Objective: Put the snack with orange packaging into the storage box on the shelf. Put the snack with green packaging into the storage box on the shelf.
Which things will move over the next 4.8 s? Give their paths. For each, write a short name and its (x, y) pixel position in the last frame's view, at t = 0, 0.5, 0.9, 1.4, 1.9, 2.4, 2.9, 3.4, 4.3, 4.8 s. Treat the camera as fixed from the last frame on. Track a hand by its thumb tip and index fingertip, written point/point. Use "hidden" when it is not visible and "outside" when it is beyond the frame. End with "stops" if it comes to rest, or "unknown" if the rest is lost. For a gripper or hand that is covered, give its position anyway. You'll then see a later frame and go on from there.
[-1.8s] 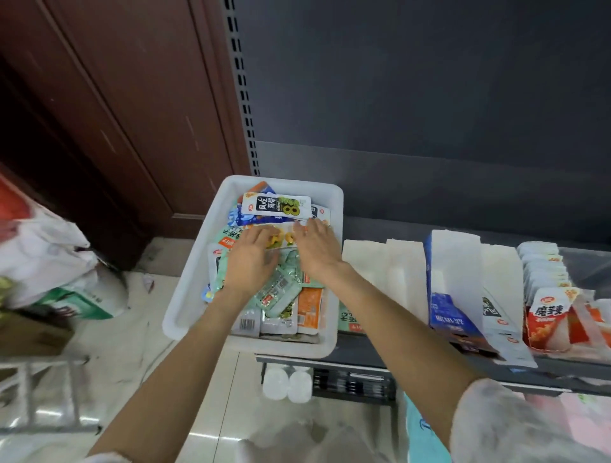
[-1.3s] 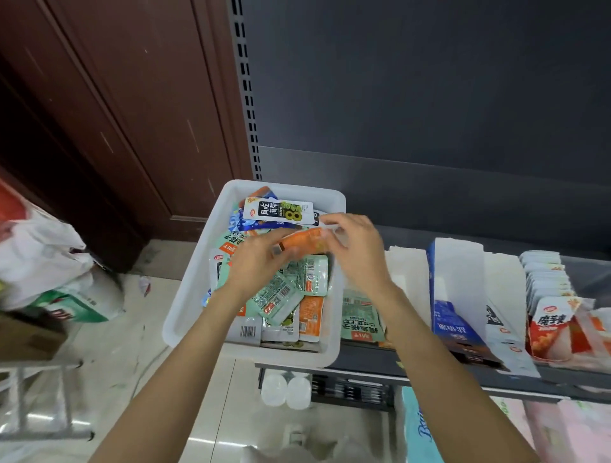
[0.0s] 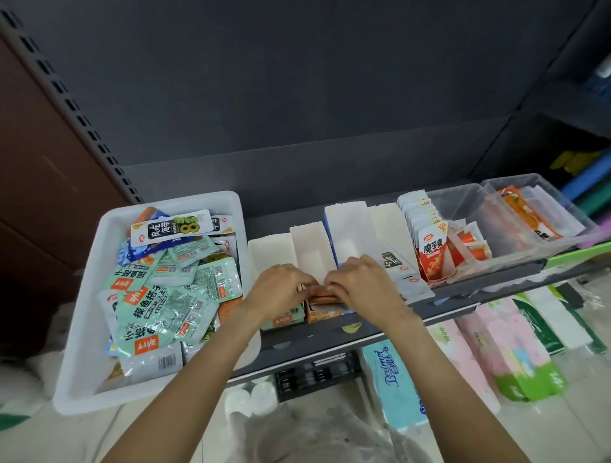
green snack packet: (220, 281) (220, 281) (218, 285) (220, 275) (281, 244) (278, 298) (276, 298) (276, 298) (276, 298) hidden
green snack packet: (189, 316) (189, 316) (189, 316) (189, 316) (189, 316) (189, 316) (189, 339) (168, 310) (273, 268) (270, 295)
left hand: (315, 285)/(321, 282) (186, 281)/(190, 270) (182, 309)/(160, 287) (202, 247)/(214, 250) (276, 252)/(278, 245) (276, 304)/(281, 284) (173, 320)/(131, 305) (164, 298)/(142, 295) (265, 265)/(276, 255) (246, 305)/(251, 292)
right hand: (328, 287)/(329, 288) (235, 259)/(231, 262) (210, 268)/(207, 256) (224, 294)/(220, 282) (287, 240)/(283, 221) (282, 299)/(277, 290) (187, 313)/(181, 286) (179, 301)/(173, 277) (290, 261)/(284, 259) (277, 299)/(270, 287)

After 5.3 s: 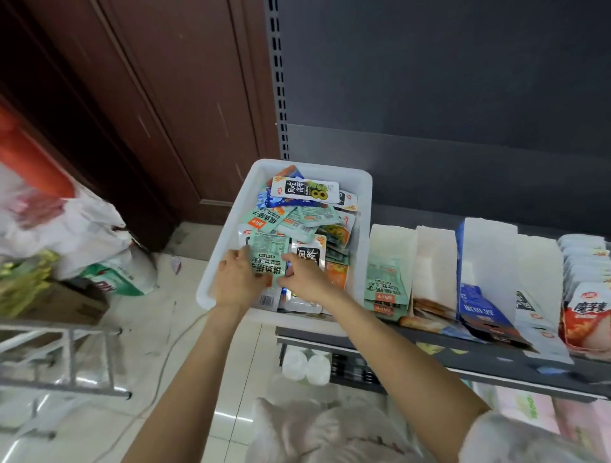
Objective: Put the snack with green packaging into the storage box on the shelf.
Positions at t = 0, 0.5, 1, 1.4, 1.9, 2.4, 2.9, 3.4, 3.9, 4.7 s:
green snack packet: (268, 258) (306, 251) (422, 241) (388, 273) (389, 274) (390, 275) (391, 276) hidden hidden hidden
green snack packet: (318, 217) (318, 217) (318, 217) (318, 217) (307, 219) (342, 213) (406, 217) (389, 268) (392, 277) (392, 277)
left hand: (269, 272)/(247, 249) (252, 216)/(280, 235) (398, 234)/(393, 232) (366, 273)/(370, 267) (299, 246)/(296, 227) (306, 221)/(319, 225) (381, 224)/(385, 218) (365, 265)/(369, 263) (288, 251)/(283, 237) (311, 255)/(305, 237)
right hand: (277, 281)/(282, 254) (324, 222)/(326, 243) (444, 239)/(448, 241) (399, 288)/(397, 273) (329, 225)/(318, 208) (358, 217)/(366, 207) (408, 225)/(431, 195) (414, 270)/(410, 266) (334, 252)/(324, 237) (335, 242)/(337, 222)

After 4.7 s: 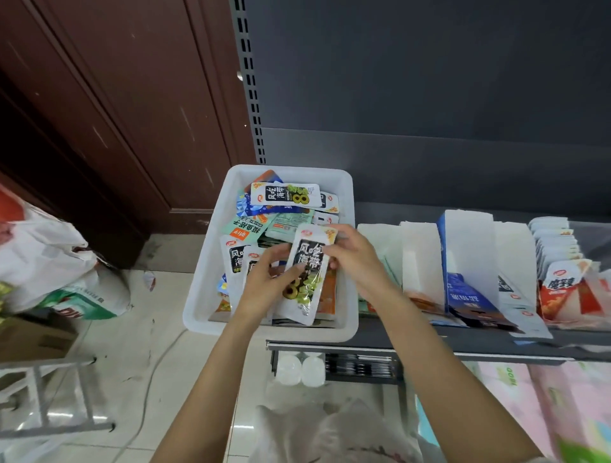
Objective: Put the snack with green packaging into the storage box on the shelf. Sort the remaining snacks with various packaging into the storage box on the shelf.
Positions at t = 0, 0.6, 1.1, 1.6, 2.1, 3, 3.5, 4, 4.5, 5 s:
white and black kelp snack packet: (307, 273) (575, 287) (515, 287) (510, 288) (510, 288) (510, 288) (510, 288) hidden hidden hidden
white and black kelp snack packet: (252, 270) (252, 270) (252, 270) (252, 270) (257, 283) (512, 258) (549, 283) (512, 285) stops
white and black kelp snack packet: (235, 260) (235, 260) (235, 260) (235, 260) (235, 260) (235, 260) (235, 260) (235, 260) (247, 271) (260, 278)
left hand: (301, 263)/(292, 244) (528, 258)/(551, 250) (503, 286)/(487, 252) (416, 275)/(421, 260) (257, 288)/(230, 267) (471, 258)/(468, 251) (530, 268)/(533, 267) (487, 248)/(481, 247) (259, 283)/(234, 260) (253, 272)/(241, 266)
right hand: (324, 247)/(323, 226) (609, 307)/(596, 308) (543, 316)/(527, 292) (469, 271)/(449, 257) (286, 286)/(279, 270) (562, 253)/(572, 243) (589, 303)/(586, 297) (554, 288)/(558, 262) (294, 287)/(288, 276) (271, 287)/(272, 264)

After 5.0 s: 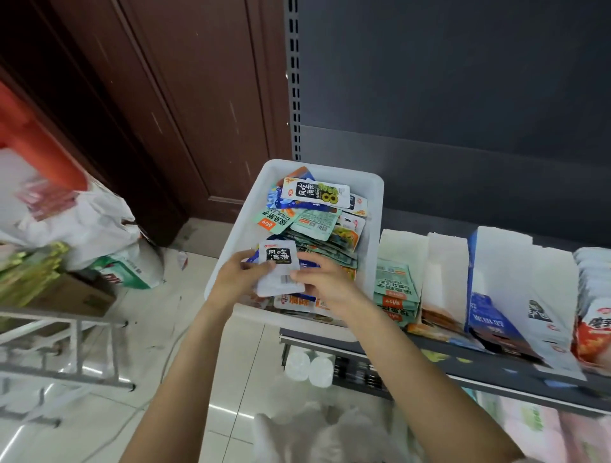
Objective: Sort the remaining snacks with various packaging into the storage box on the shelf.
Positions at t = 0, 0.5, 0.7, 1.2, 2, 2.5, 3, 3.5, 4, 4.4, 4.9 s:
white and black kelp snack packet: (280, 267) (425, 252) (517, 269) (595, 310) (545, 312) stops
blue snack packet: hidden (270, 262) (270, 262) (270, 262) (270, 262) (271, 252) (322, 253) (476, 261) (523, 303) (497, 306) (497, 306)
left hand: (273, 261)/(264, 254) (390, 245)/(416, 240) (478, 287)/(514, 268) (582, 296)/(589, 295) (341, 272)/(344, 269) (286, 279)/(274, 254) (295, 239)/(292, 227) (449, 259)/(447, 248) (499, 284)/(507, 283) (441, 294)/(447, 289) (338, 286)/(316, 266)
right hand: (289, 277)/(292, 256) (463, 249)/(459, 233) (542, 285)/(560, 272) outside (428, 279)/(405, 273) (297, 301)/(307, 261) (340, 249)/(338, 248) (525, 264)/(530, 261) (574, 333)/(553, 313) (523, 319)/(504, 299) (358, 280)/(358, 252)

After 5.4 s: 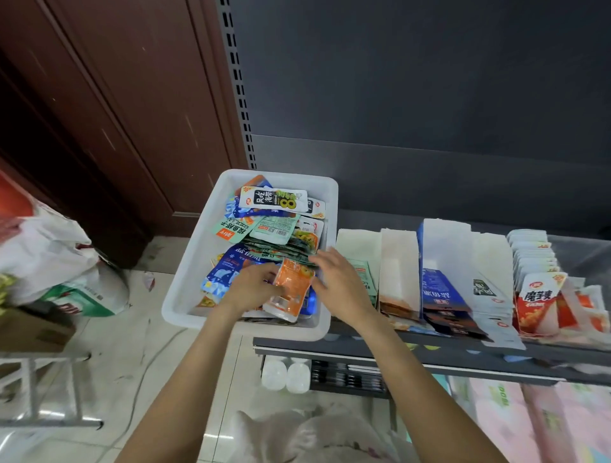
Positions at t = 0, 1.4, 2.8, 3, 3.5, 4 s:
orange and white snack packet: (290, 289) (398, 306) stops
blue snack packet: (305, 302) (305, 302) (429, 231) (512, 247) (450, 290) (445, 286)
left hand: (287, 288)/(288, 280) (386, 293)/(396, 288) (401, 234)/(402, 231) (472, 240)/(474, 234) (430, 274)/(442, 270) (272, 263)/(273, 248)
right hand: (309, 275)/(308, 253) (413, 299)/(398, 293) (449, 228)/(460, 222) (540, 264)/(540, 256) (475, 305)/(468, 295) (328, 259)/(316, 253)

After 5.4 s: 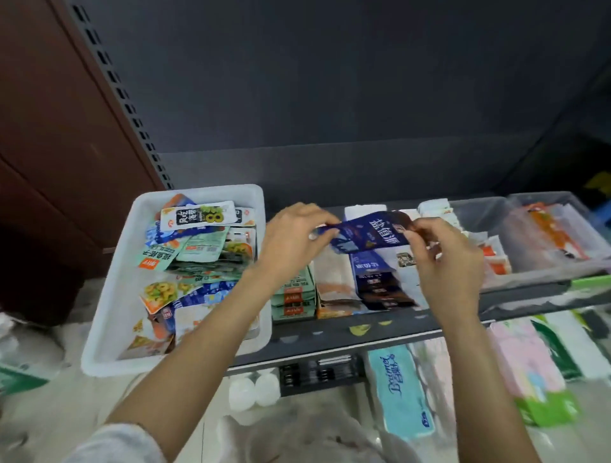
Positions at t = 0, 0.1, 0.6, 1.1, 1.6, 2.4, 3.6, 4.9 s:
blue snack packet: (368, 232) (399, 237) (371, 261) (365, 260) stops
orange and white snack packet: (196, 320) (196, 320) (196, 320) (207, 322) (181, 299) (352, 258) hidden hidden
blue snack packet: (199, 297) (199, 297) (199, 297) (199, 297) (199, 297) (199, 297) (199, 297) (206, 275)
left hand: (336, 232)/(336, 225) (368, 230)/(367, 224) (352, 259)/(361, 250) (209, 316)/(197, 286) (187, 277)/(184, 269) (331, 263)/(330, 261) (226, 287)/(231, 280) (209, 287)/(207, 256)
right hand: (411, 230)/(413, 227) (444, 241)/(445, 239) (388, 264)/(381, 251) (242, 293)/(228, 287) (207, 293)/(210, 289) (374, 261)/(376, 255) (271, 269)/(256, 268) (252, 255)/(259, 227)

